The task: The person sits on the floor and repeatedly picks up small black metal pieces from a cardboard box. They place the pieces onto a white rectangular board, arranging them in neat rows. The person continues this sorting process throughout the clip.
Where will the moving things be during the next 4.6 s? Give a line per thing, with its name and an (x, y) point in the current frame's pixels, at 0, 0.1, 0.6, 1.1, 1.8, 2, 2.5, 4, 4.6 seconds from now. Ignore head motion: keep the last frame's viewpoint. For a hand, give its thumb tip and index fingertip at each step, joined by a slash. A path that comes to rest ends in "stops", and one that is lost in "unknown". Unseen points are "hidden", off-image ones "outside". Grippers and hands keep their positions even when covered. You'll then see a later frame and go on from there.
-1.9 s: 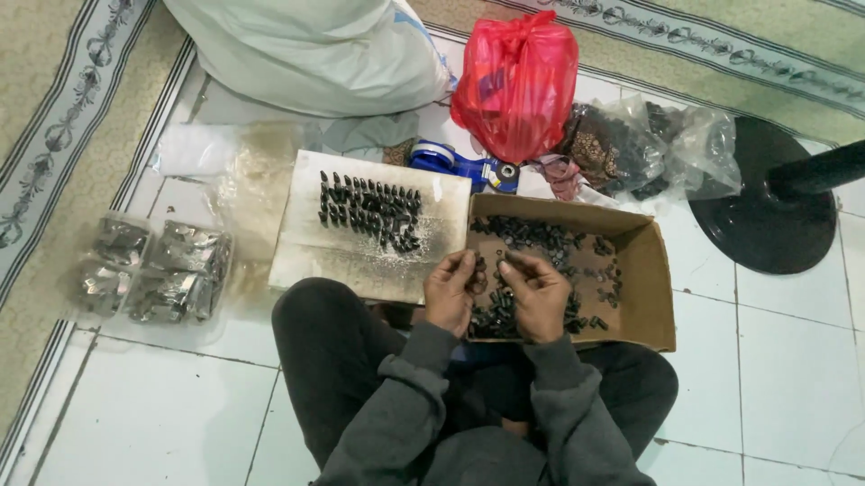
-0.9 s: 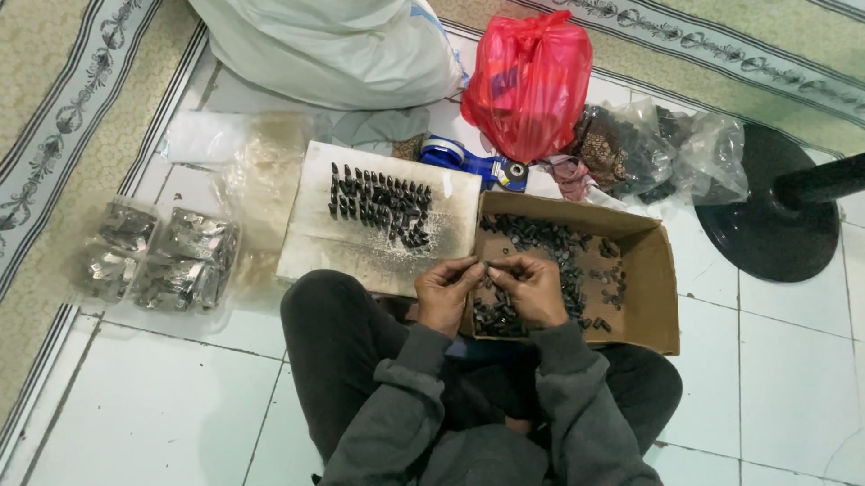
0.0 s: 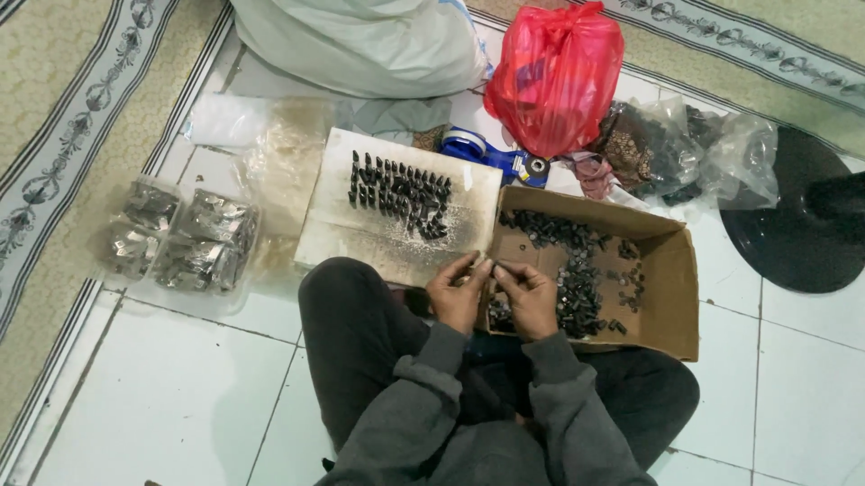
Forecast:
small black metal piece: (492, 262) (482, 268) (446, 247) (440, 242) (442, 241) (441, 242) (439, 240) hidden hidden
left hand: (488, 262)/(473, 253) (477, 269)/(462, 258) (439, 269)/(426, 256) (442, 266)/(427, 253) (443, 267)/(427, 254) (441, 268)/(425, 254) (442, 273)/(426, 265) (508, 279)/(509, 275) (522, 262)/(520, 254)
right hand: (495, 269)/(496, 263) (485, 274)/(489, 268) (452, 253)/(462, 231) (446, 247)/(468, 219) (446, 248)/(468, 220) (445, 247)/(468, 220) (469, 251)/(478, 234) (527, 300)/(539, 270) (537, 278)/(534, 269)

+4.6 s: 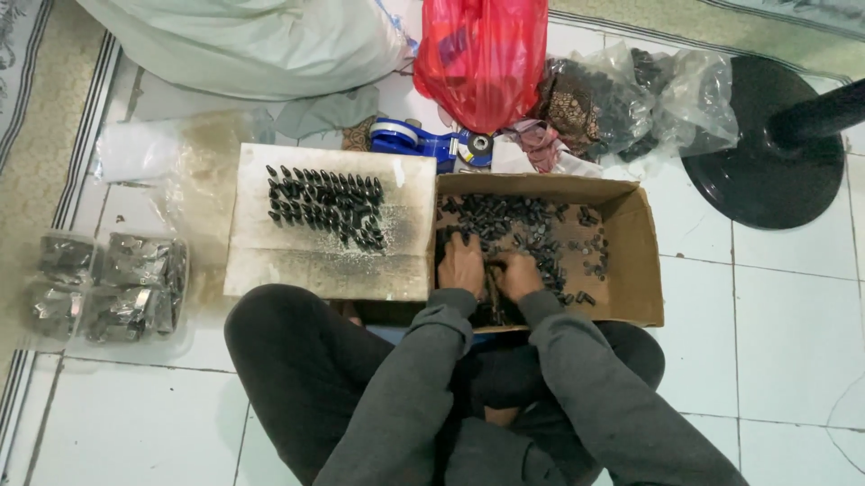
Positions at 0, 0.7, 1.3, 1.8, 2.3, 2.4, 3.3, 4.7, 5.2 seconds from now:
small black metal piece: hidden hidden (479, 260) (438, 271) (443, 280) (443, 281) (444, 267) (418, 268) (347, 261)
left hand: (473, 253)/(470, 245) (467, 270)/(458, 258) (451, 267)/(451, 257) (428, 275)/(427, 265) (432, 280)/(432, 273) (431, 280)/(432, 275) (433, 272)/(435, 264) (413, 275)/(410, 268) (340, 279)/(335, 267)
right hand: (494, 266)/(491, 256) (503, 281)/(506, 272) (481, 264)/(489, 255) (445, 273)/(450, 264) (448, 281)/(447, 276) (450, 280)/(449, 276) (451, 274)/(453, 265) (425, 272)/(424, 266) (362, 272)/(353, 261)

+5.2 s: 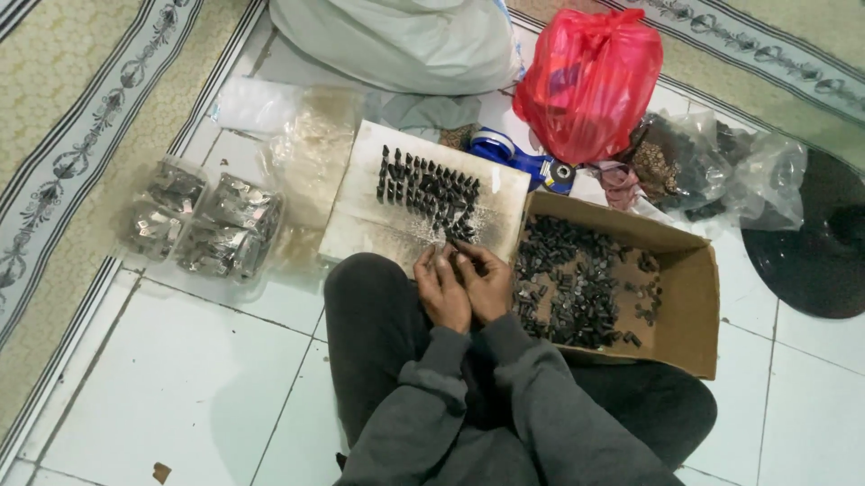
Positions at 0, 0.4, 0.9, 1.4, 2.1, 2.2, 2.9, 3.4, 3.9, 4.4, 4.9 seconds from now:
small black metal piece: hidden hidden hidden hidden hidden hidden (565, 281) (566, 278) (549, 280) stops
left hand: (442, 258)/(433, 246) (422, 245)/(430, 242) (457, 269)/(455, 258) (541, 311)/(535, 310) (544, 236)/(531, 239) (539, 255)/(523, 240) (547, 280)/(543, 272) (543, 283)/(539, 271) (539, 282)/(539, 274) (541, 289)/(544, 282) (534, 282)/(537, 275)
right hand: (462, 257)/(456, 245) (453, 262)/(451, 251) (468, 272)/(468, 268) (557, 290)/(558, 284) (542, 283)/(548, 282) (543, 284)/(547, 285) (570, 286)/(570, 277) (568, 280)/(573, 276) (556, 282)/(559, 277) (548, 295)/(550, 288) (548, 290)/(546, 282)

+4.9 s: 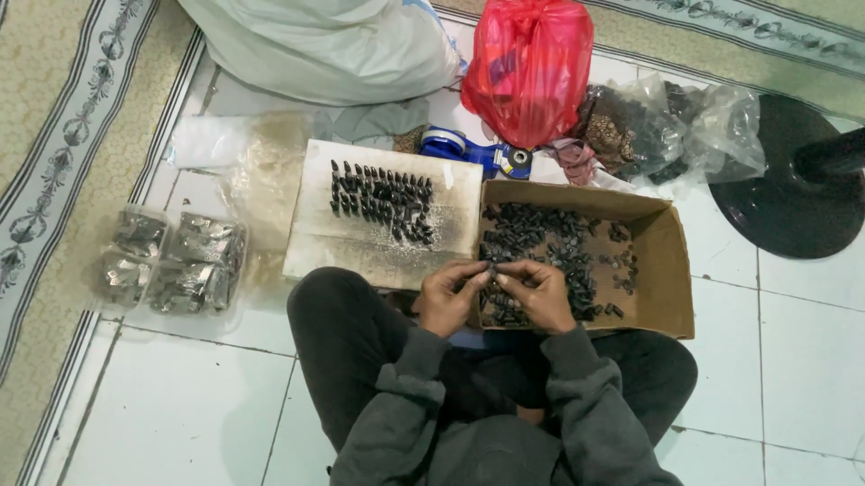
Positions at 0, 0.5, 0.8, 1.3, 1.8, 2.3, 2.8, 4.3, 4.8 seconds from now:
small black metal piece: (492, 270) (488, 270) (478, 270) (443, 259) (438, 226) (437, 220) hidden hidden hidden
left hand: (481, 271)/(484, 264) (477, 272)/(480, 267) (472, 273)/(471, 265) (436, 271)/(433, 265) (467, 266)/(447, 239) (468, 259)/(442, 238) (472, 268)/(466, 248) (499, 259)/(494, 261) (523, 290)/(522, 270)
right hand: (500, 276)/(497, 269) (492, 274)/(491, 267) (481, 276)/(483, 268) (449, 260)/(452, 257) (457, 223)/(453, 185) (454, 221)/(446, 180) (489, 215)/(489, 189) (524, 264)/(527, 262) (535, 262)/(541, 260)

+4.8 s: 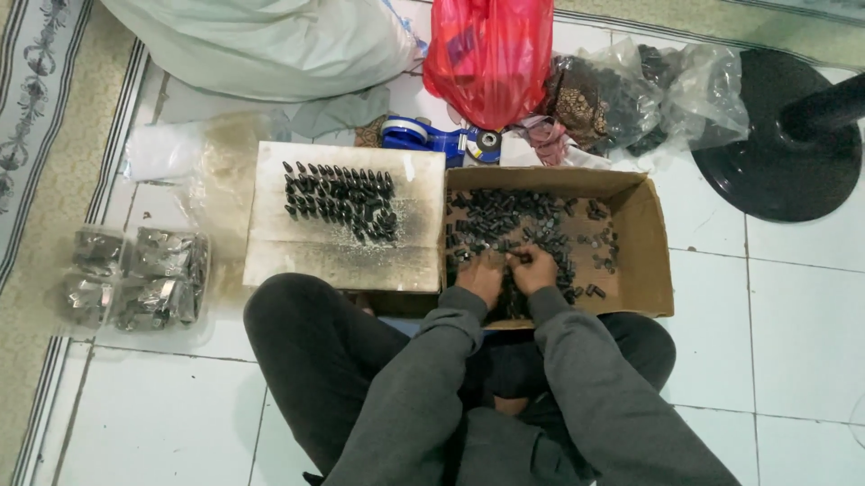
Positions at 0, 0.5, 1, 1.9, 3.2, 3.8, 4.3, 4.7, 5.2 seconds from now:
small black metal piece: hidden (520, 246) (501, 252) (480, 255) (434, 252) (405, 245) (402, 244) hidden hidden
left hand: (500, 283)/(497, 263) (499, 255)/(491, 250) (473, 248)/(477, 240) (472, 260)/(472, 252) (430, 259)/(416, 254) (415, 283)/(399, 269) (410, 276)/(399, 268) (464, 264)/(467, 256) (475, 257)/(474, 264)
right hand: (509, 254)/(516, 251) (522, 245)/(527, 242) (504, 254)/(510, 249) (485, 262)/(485, 257) (442, 252)/(442, 247) (412, 247)/(408, 213) (417, 244)/(411, 212) (501, 239)/(503, 230) (491, 258)/(491, 268)

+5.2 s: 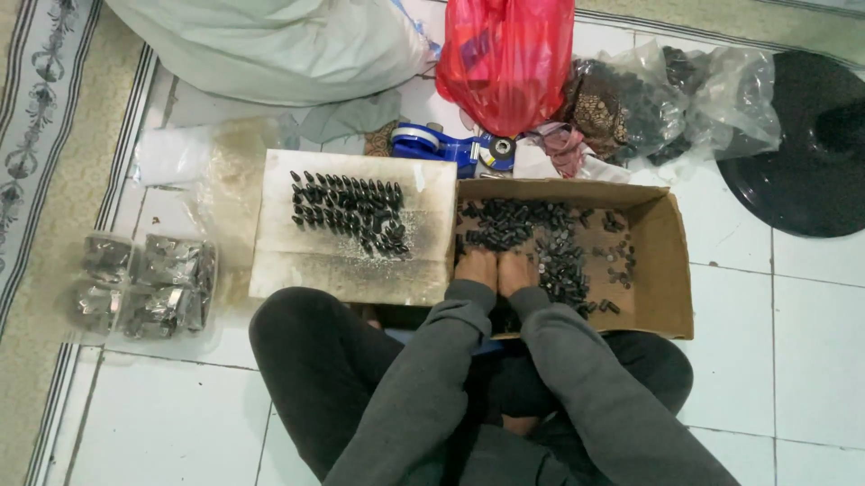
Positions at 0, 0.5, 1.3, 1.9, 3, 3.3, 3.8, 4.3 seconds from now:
small black metal piece: hidden hidden hidden (507, 251) (454, 274) (450, 271) (450, 274) (433, 279)
left hand: (486, 265)/(484, 272) (486, 263)/(482, 274) (486, 257)/(476, 240) (470, 245)/(472, 237) (447, 279)/(447, 270) (440, 274)/(440, 266) (441, 278)/(440, 270) (428, 286)/(422, 281)
right hand: (502, 267)/(502, 277) (499, 275)/(495, 273) (508, 262)/(514, 261) (508, 254)/(517, 250) (462, 287)/(462, 280) (456, 281)/(461, 267) (460, 278)/(456, 269) (437, 284)/(439, 276)

